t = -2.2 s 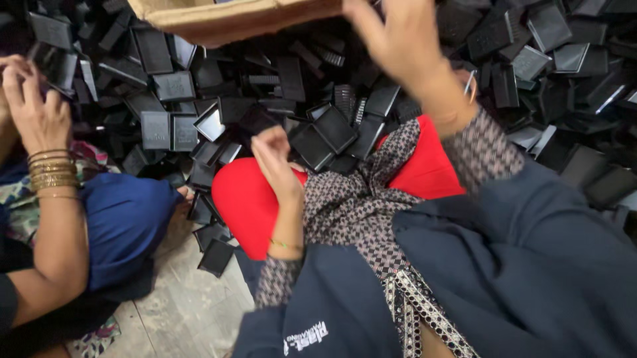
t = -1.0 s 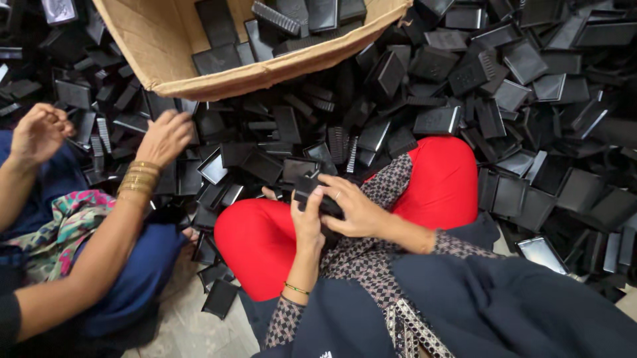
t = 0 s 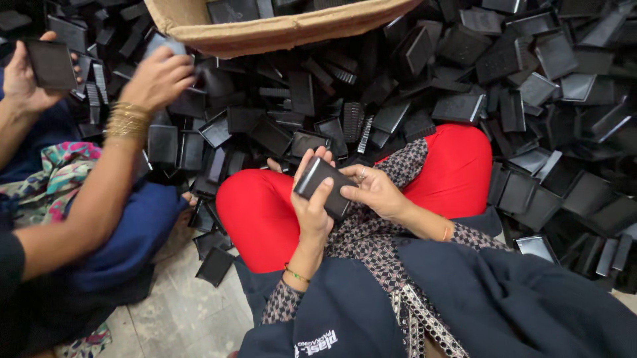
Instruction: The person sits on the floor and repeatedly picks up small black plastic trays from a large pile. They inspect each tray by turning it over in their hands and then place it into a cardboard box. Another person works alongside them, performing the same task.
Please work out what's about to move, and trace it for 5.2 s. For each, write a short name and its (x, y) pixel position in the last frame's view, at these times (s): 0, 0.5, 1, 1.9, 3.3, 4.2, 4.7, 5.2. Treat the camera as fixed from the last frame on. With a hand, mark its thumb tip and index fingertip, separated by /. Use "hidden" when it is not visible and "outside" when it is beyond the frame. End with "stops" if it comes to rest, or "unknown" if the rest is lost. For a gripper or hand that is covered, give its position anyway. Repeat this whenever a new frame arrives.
black plastic tray: (322, 190) outside outside hidden hidden hidden hidden hidden
black plastic tray: (325, 185) outside outside stops
black plastic tray: hidden hidden (347, 136) (302, 192) (305, 198) (338, 211) (331, 189) (330, 189)
black plastic tray: hidden hidden hidden (341, 174) (360, 195) stops
black plastic tray: hidden hidden hidden hidden hidden (347, 174) (335, 184) (334, 185)
left hand: (329, 181)/(311, 150) (300, 162)/(301, 154) (299, 167)/(296, 162) (280, 171)/(291, 159) (285, 172)/(294, 171) (332, 175)/(339, 162) (283, 167)/(313, 155) (332, 180)/(317, 150)
right hand: (345, 191)/(337, 172) (345, 49)/(348, 49) (351, 144)/(356, 115) (351, 167)/(352, 147) (385, 100)/(394, 49) (351, 195)/(348, 178) (345, 205)/(341, 178) (345, 199)/(339, 171)

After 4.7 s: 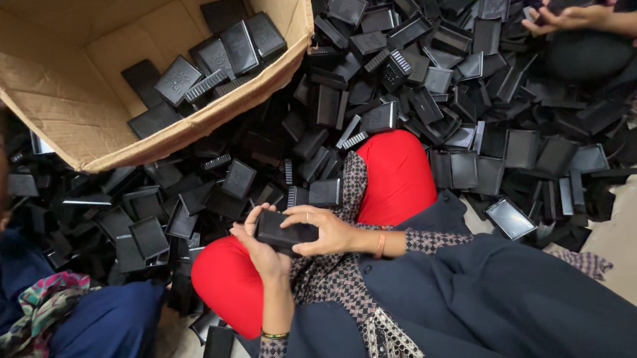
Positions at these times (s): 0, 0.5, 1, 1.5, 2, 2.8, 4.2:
black plastic tray: hidden hidden hidden hidden hidden (269, 217) (282, 215)
black plastic tray: hidden hidden hidden hidden (316, 97) (302, 167) (285, 209)
left hand: (234, 232)/(260, 210) (274, 230)/(253, 208) (240, 226)/(234, 216) (274, 225)/(257, 212) (260, 227)/(259, 221) (248, 206)/(249, 190) (266, 204)/(259, 187)

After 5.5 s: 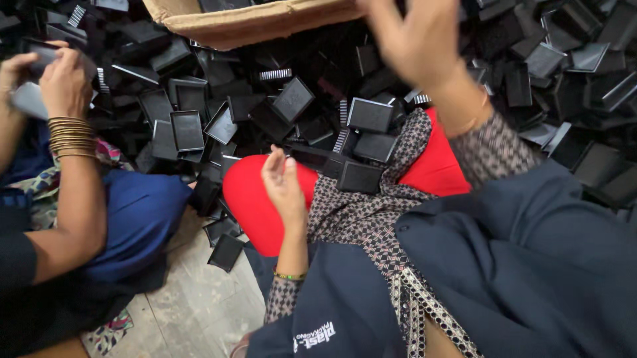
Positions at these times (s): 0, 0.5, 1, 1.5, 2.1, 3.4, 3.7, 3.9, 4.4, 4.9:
black plastic tray: (359, 177) (352, 163) (320, 188) (308, 208) (321, 171) hidden hidden hidden hidden hidden
black plastic tray: hidden hidden (329, 161) (325, 158) (333, 137) hidden hidden hidden hidden hidden
left hand: (290, 160)/(275, 151) (340, 169)/(311, 155) (312, 171)/(303, 164) (300, 173)/(300, 164) (287, 141)/(303, 124) (322, 214)/(316, 204) (426, 355)/(461, 339) (452, 334)/(489, 325) unknown
right hand: (361, 8)/outside (358, 169)/(361, 151) (333, 144)/(328, 135) (347, 135)/(348, 130) (343, 167)/(339, 122) (369, 8)/outside (330, 117)/(329, 105) (335, 156)/(334, 146) (339, 162)/(337, 153) (338, 167)/(337, 155)

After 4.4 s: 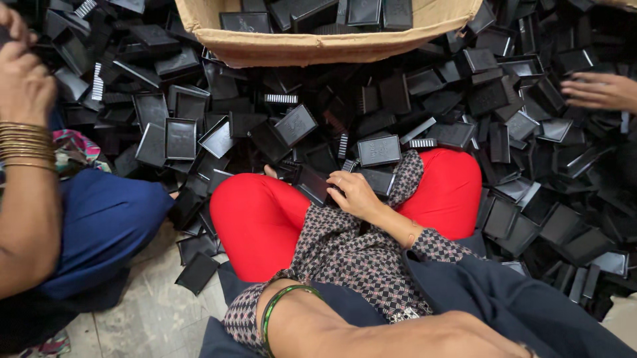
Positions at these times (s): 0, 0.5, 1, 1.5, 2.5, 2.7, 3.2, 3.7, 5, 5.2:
open cardboard box: (328, 28) (328, 28) (328, 28) (328, 28) (328, 28) (328, 28) (328, 28) (328, 28) outside outside
black plastic tray: (315, 184) (315, 184) (304, 202) (315, 186) (330, 131) (318, 140) (330, 142) hidden hidden hidden
black plastic tray: hidden hidden hidden hidden (411, 154) (354, 139) (336, 136) hidden hidden hidden
right hand: (330, 191)/(330, 182) (328, 195)/(329, 183) (335, 195)/(335, 195) (420, 138)/(416, 127) (409, 177)/(411, 145) (357, 166)/(361, 133) (347, 159)/(345, 131) unknown

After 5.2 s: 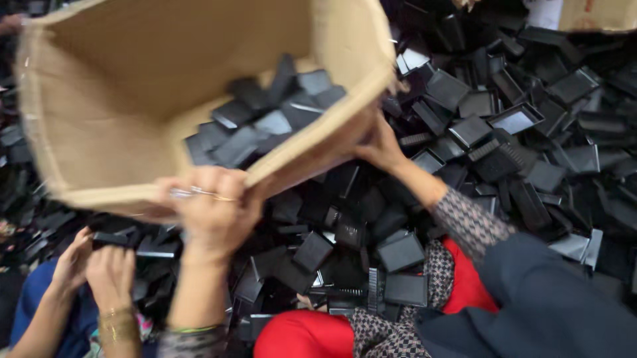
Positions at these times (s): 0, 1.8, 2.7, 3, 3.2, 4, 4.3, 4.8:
open cardboard box: (209, 104) hidden (263, 70) (264, 56) (261, 71) (261, 64) (256, 56) (253, 57)
right hand: (345, 149)/(356, 107) (306, 114)/(298, 85) (332, 120)/(319, 105) (367, 55)/(364, 44) (445, 72)/(449, 65) (410, 133)/(417, 106) (459, 116)/(470, 85) (427, 162)/(434, 142)

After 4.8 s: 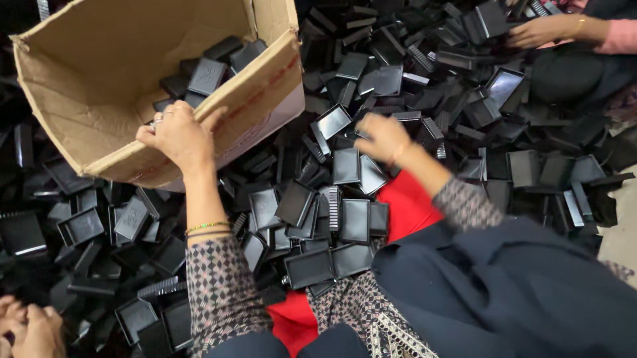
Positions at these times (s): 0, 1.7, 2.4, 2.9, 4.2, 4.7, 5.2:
open cardboard box: (164, 85) (246, 137) stops
black plastic tray: hidden hidden (309, 286) (307, 260) hidden hidden hidden
black plastic tray: hidden hidden (295, 213) (303, 225) hidden hidden hidden
black plastic tray: hidden outside outside outside outside outside (276, 351)
left hand: (224, 114)/(192, 120) (243, 219)/(190, 211) (279, 265)/(278, 263) (257, 259)/(272, 227) outside outside (272, 344)/(274, 342)
right hand: (356, 144)/(358, 125) (348, 191)/(348, 181) (315, 215)/(305, 203) (320, 250)/(309, 226) (243, 349)/(239, 348) outside (265, 258)/(267, 246)

